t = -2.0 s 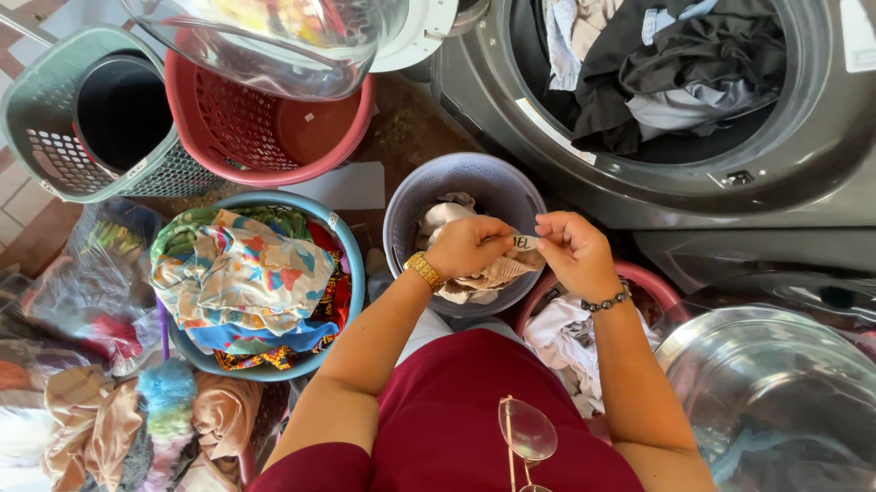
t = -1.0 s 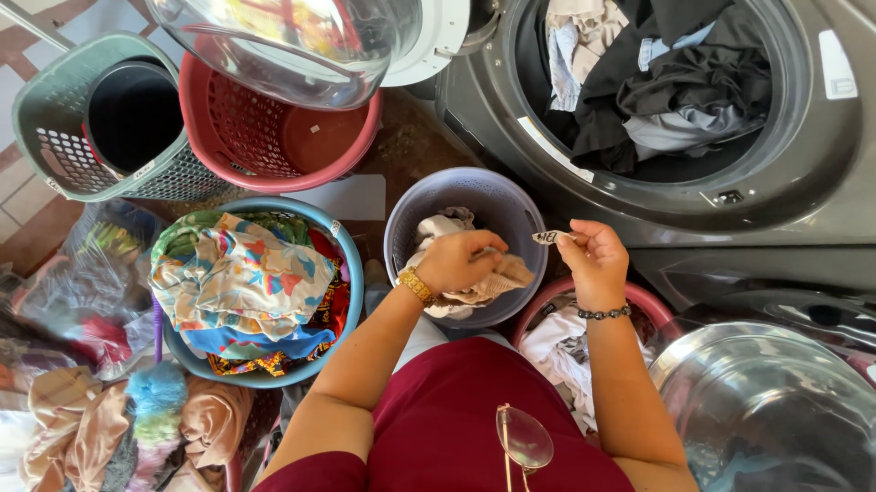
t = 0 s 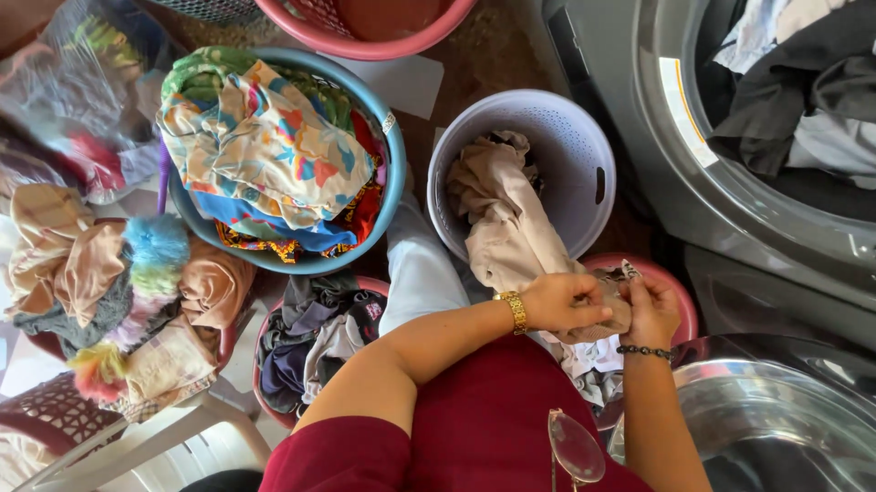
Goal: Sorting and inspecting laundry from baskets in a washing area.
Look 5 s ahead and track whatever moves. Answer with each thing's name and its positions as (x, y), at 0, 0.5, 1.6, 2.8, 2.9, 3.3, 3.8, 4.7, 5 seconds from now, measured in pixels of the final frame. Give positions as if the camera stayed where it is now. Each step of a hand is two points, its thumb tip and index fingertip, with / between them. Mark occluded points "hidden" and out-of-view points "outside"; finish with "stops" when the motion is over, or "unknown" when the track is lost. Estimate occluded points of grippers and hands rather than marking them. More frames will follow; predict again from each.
small white label with black lettering: (628, 271) (597, 267) (551, 256) (588, 158) (587, 159) (590, 163) (615, 194) (578, 114) (580, 116)
beige trousers: (517, 235) (513, 233) (498, 222) (484, 222) (486, 221) (485, 218) (477, 205) (464, 220) (463, 221)
left hand: (606, 316)/(594, 306) (582, 277)/(579, 268) (536, 256)/(538, 251) (562, 282)/(554, 283) (565, 277)/(558, 277) (564, 274)/(558, 273) (486, 236)/(486, 240) (490, 245)/(490, 250) (492, 245)/(491, 248)
right hand: (636, 278)/(643, 280) (605, 269)/(617, 263) (558, 264)/(557, 263) (592, 159)/(598, 166) (590, 161)/(595, 166) (594, 165)/(597, 171) (620, 197)/(618, 200) (583, 129)/(585, 116) (589, 130)/(591, 117)

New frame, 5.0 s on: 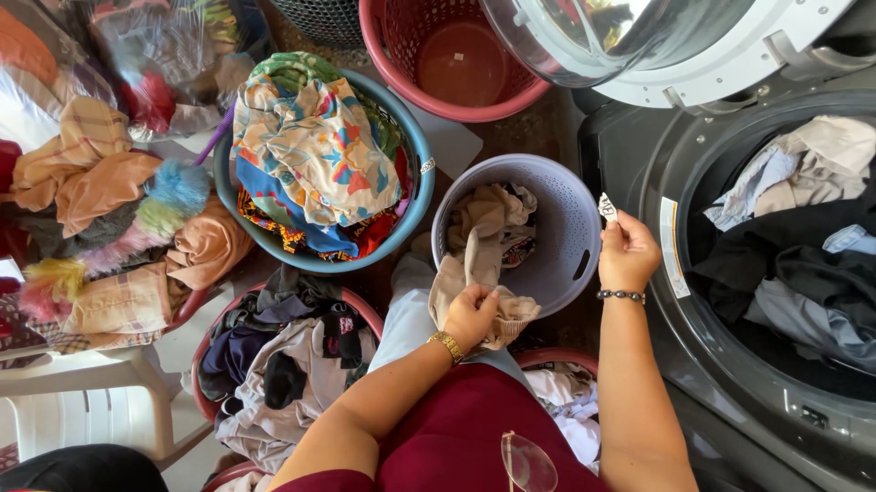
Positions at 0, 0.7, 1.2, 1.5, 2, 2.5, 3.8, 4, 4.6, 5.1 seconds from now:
small white label with black lettering: (606, 208) (555, 236) (543, 266) (544, 263) (549, 264) (547, 262) (587, 300) (579, 304) (571, 301) (559, 308)
beige trousers: (476, 265) (481, 264) (484, 248) (487, 249) (490, 250) (490, 248) (505, 268) (505, 271) (499, 268) (497, 264)
left hand: (496, 294)/(494, 298) (530, 265)/(530, 256) (532, 264)/(529, 267) (532, 263)/(533, 269) (536, 267)/(535, 269) (537, 266)/(535, 267) (577, 339)/(573, 339) (572, 339)/(569, 341) (564, 329)/(561, 332) (543, 304)/(537, 311)
right hand: (611, 222)/(615, 212) (569, 245)/(569, 243) (552, 274)/(550, 265) (557, 269)/(556, 261) (560, 269)/(558, 273) (558, 272)/(554, 267) (592, 309)/(592, 310) (583, 312)/(584, 314) (575, 309)/(575, 312) (567, 315)/(565, 317)

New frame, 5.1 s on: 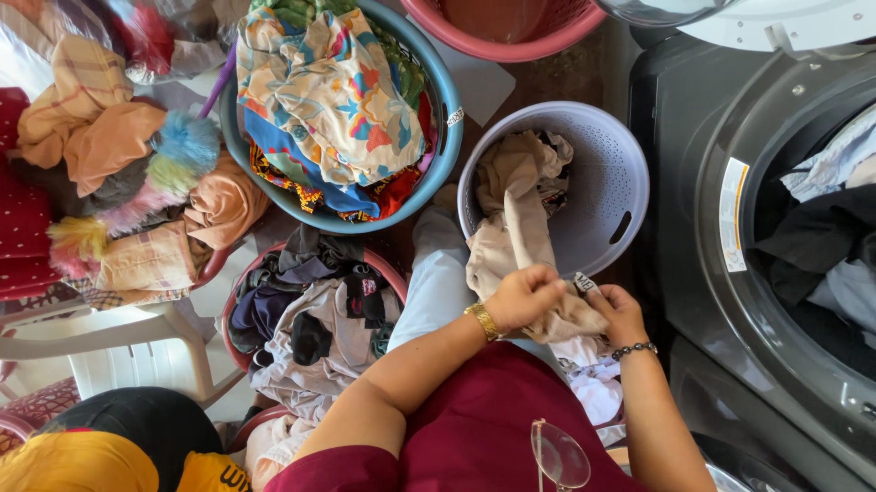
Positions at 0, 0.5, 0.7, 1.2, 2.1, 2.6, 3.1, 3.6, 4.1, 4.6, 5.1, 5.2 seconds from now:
small white label with black lettering: (583, 283) (589, 278) (567, 283) (566, 313) (592, 287) (610, 284) (606, 274) (603, 278) stops
beige trousers: (517, 243) (457, 182) (472, 191) (503, 224) (540, 234) (545, 231) (544, 227) (535, 227) stops
left hand: (566, 288)/(559, 294) (371, 162)/(379, 170) (395, 168)/(403, 168) (460, 224)/(464, 232) (494, 245)/(496, 251) (499, 243)/(502, 249) (501, 248)/(504, 252) (493, 250)/(495, 254) (493, 249)/(495, 252) (495, 252)/(496, 256) (510, 254)/(511, 260) (516, 258)/(514, 264)
right hand: (591, 291)/(589, 293) (597, 282)/(602, 281) (575, 289)/(579, 290) (573, 317)/(577, 321) (591, 289)/(592, 299) (607, 286)/(611, 294) (598, 289)/(599, 279) (610, 280)/(610, 282) (605, 281)/(612, 287) (598, 278)/(604, 289) stops

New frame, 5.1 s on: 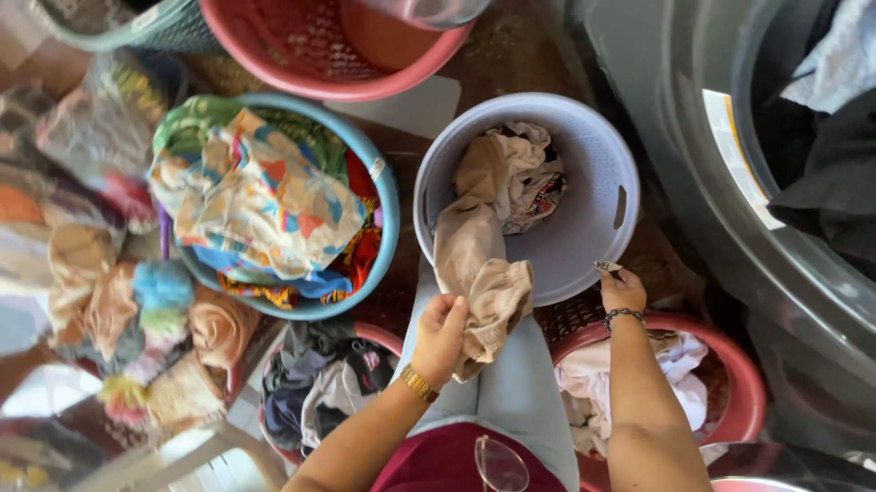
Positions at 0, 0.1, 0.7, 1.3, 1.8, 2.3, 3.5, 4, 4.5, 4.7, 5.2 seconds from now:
beige trousers: (476, 260) (480, 257) (654, 243) (689, 320) (527, 255) (542, 246) (857, 108) (826, 120) (792, 134) stops
left hand: (460, 301)/(466, 304) (466, 305)/(470, 309) (511, 373)/(521, 334) (483, 350)/(457, 268) (420, 283)/(432, 259) (560, 366)/(595, 343) (484, 336)/(475, 321) (480, 328)/(474, 320) (466, 323)/(464, 317) (457, 310)/(453, 305) (437, 247)/(432, 244)
right hand: (605, 271)/(622, 270) (604, 272)/(622, 267) (586, 337)/(598, 306) (581, 352)/(569, 320) (576, 345)/(554, 329) (524, 366)/(556, 356) outside unknown

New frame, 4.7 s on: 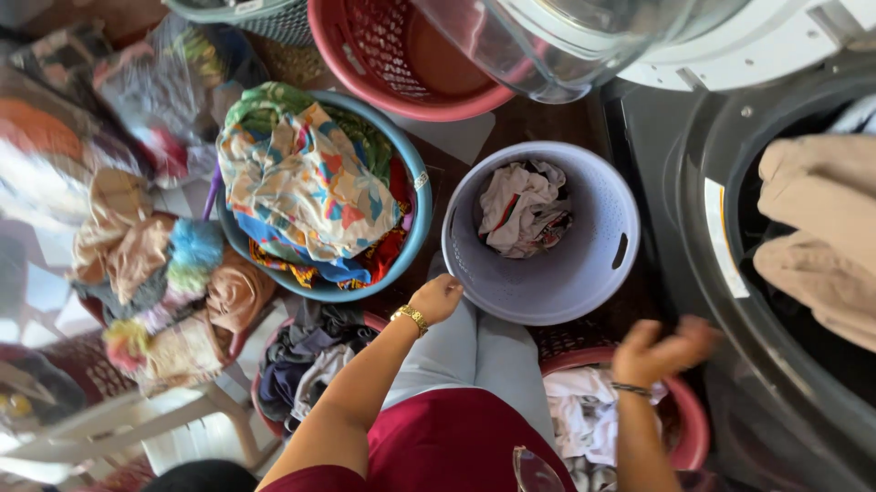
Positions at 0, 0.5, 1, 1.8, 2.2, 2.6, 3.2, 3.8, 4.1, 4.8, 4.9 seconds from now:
lavender laundry basket: (541, 232) (541, 232) (540, 244) (513, 289) (520, 239) (529, 218) (531, 225) stops
white shorts with red and green stripe: (512, 208) (512, 208) (512, 208) (516, 276) (499, 287) (489, 252) (490, 281) (581, 334) (559, 303) (567, 300) (570, 298)
white printed garment with black trim: (552, 219) (552, 219) (552, 219) (552, 219) (532, 223) (563, 210) (536, 207) (490, 250) (466, 244) (468, 261) (473, 268)
left hand: (460, 289)/(457, 286) (450, 239)/(445, 237) (476, 252)/(475, 254) (515, 281)/(512, 267) (500, 305)/(503, 285) (472, 254)/(474, 242) (494, 284)/(495, 271) (523, 332)/(512, 322) (495, 326)/(489, 317) (509, 352)/(515, 346) (513, 371)/(517, 370)
right hand: (655, 327)/(688, 322) (527, 347)/(540, 351) (520, 323)/(524, 321) (522, 392)/(522, 385) (522, 338)/(526, 326) (542, 297)/(547, 292) (498, 316)/(536, 296) (578, 350)/(599, 342) (592, 324)/(602, 312) (566, 347)/(578, 335) (571, 349)/(569, 341)

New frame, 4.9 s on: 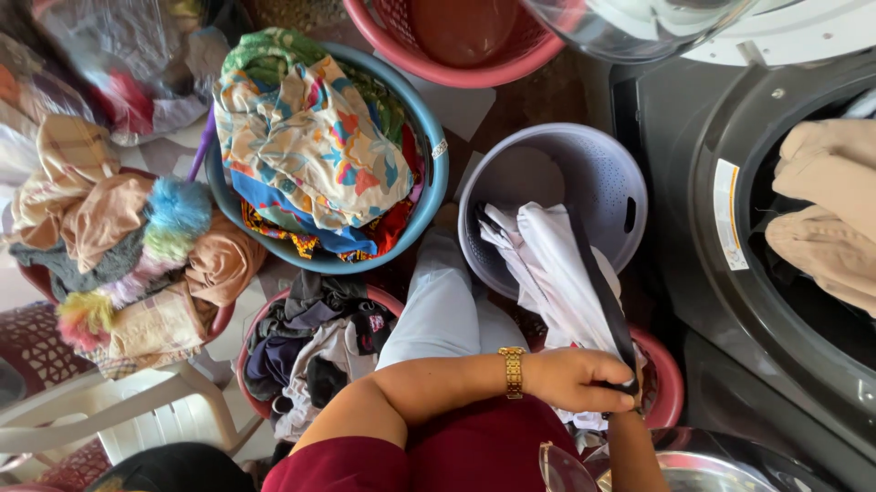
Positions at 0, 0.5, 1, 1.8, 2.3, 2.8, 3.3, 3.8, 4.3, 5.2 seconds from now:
white shorts with red and green stripe: (610, 294) (571, 309) (612, 326) (682, 369) (646, 344) (657, 352) (631, 334) (628, 299) (580, 280) (652, 364)
white printed garment with black trim: (558, 280) (575, 238) (605, 227) (637, 252) (664, 264) (595, 188) (607, 206) stops
left hand: (622, 402)/(618, 398) (493, 225)/(493, 218) (480, 183)/(486, 186) (485, 181)/(485, 194) (406, 116)/(407, 131) (455, 68)/(462, 75) (521, 254)/(528, 229) (579, 269)/(577, 266) (594, 247)/(599, 250) (581, 324)/(574, 318)
right hand: (619, 350)/(613, 340) (593, 363)/(606, 350) (625, 372)/(623, 365) (701, 423)/(705, 409) (669, 384)/(666, 371) (683, 392)/(671, 367) (659, 368)/(641, 351) (706, 374)/(679, 345) (617, 357)/(637, 337) (677, 378)/(718, 358)

